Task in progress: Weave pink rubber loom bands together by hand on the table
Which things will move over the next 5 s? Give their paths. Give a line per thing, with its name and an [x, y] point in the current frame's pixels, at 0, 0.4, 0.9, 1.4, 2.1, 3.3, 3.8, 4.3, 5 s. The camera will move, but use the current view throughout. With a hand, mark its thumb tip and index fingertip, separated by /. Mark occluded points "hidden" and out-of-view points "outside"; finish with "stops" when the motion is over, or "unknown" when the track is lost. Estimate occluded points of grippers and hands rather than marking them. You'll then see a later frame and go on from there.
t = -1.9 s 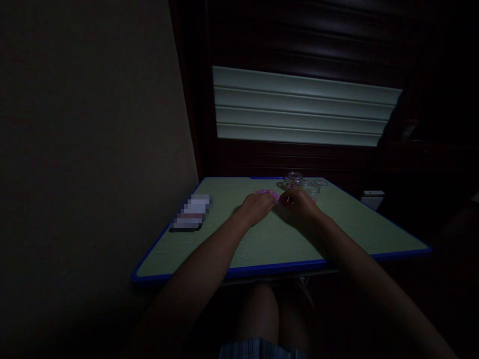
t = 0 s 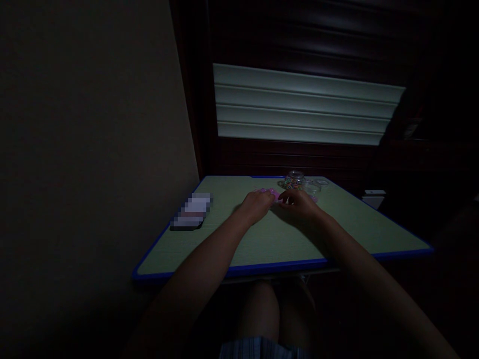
right hand: [281, 204]/[278, 201] [284, 201]/[279, 201] [284, 202]/[280, 201] [285, 201]/[280, 202] [294, 194]/[291, 194] [314, 185]/[313, 187] [314, 187]/[313, 188] [313, 188]/[314, 190] [308, 187]/[308, 188]

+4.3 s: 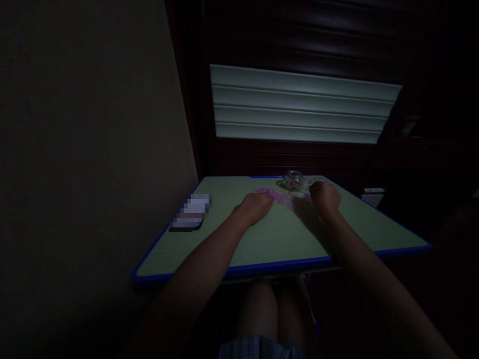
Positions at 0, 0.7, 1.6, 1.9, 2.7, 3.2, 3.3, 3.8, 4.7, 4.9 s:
right hand: [311, 187]/[313, 189] [307, 186]/[307, 188] [286, 203]/[283, 203] [283, 205]/[281, 205] [283, 207]/[282, 210] [284, 207]/[284, 210] [284, 207]/[283, 210] [286, 204]/[283, 206] stops

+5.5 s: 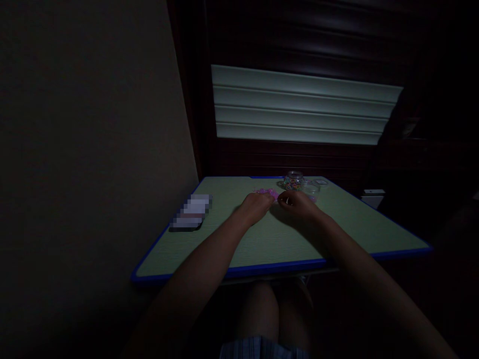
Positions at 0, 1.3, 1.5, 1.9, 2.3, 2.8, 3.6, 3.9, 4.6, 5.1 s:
right hand: [282, 203]/[278, 204] [278, 199]/[278, 204] [278, 199]/[278, 204] [279, 199]/[281, 206] [278, 198]/[281, 206] [279, 199]/[280, 204] [279, 200]/[278, 201] [279, 201]/[278, 202] [278, 200]/[278, 202] [279, 193]/[282, 203]

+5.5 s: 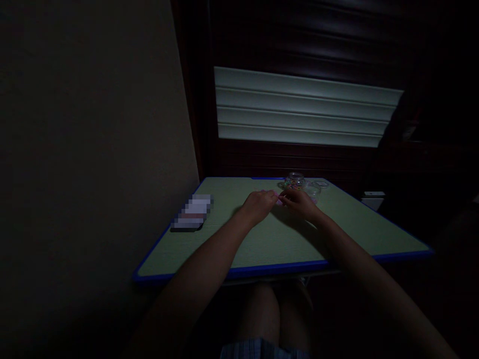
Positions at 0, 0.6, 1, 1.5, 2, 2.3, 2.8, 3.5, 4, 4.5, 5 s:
right hand: [280, 198]/[279, 201] [281, 201]/[280, 203] [281, 201]/[280, 203] [285, 200]/[281, 201] [305, 187]/[303, 188] [314, 186]/[314, 187] [315, 187]/[316, 188] [300, 190]/[298, 188] [285, 206]/[282, 206] [284, 206]/[283, 207] [284, 205]/[286, 208]

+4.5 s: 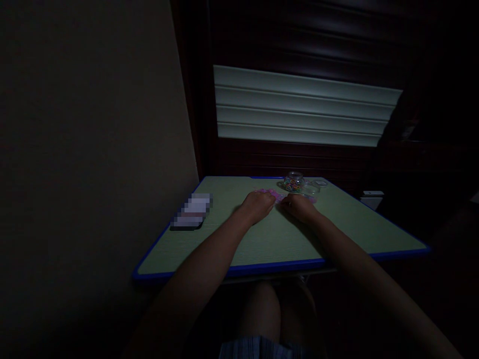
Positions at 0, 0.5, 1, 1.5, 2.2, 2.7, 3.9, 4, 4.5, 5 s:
right hand: [283, 205]/[282, 206] [284, 204]/[286, 207] [288, 200]/[287, 203] [284, 196]/[281, 197] [283, 198]/[278, 200] [283, 199]/[279, 200] [281, 198]/[281, 200] [279, 199]/[280, 202] stops

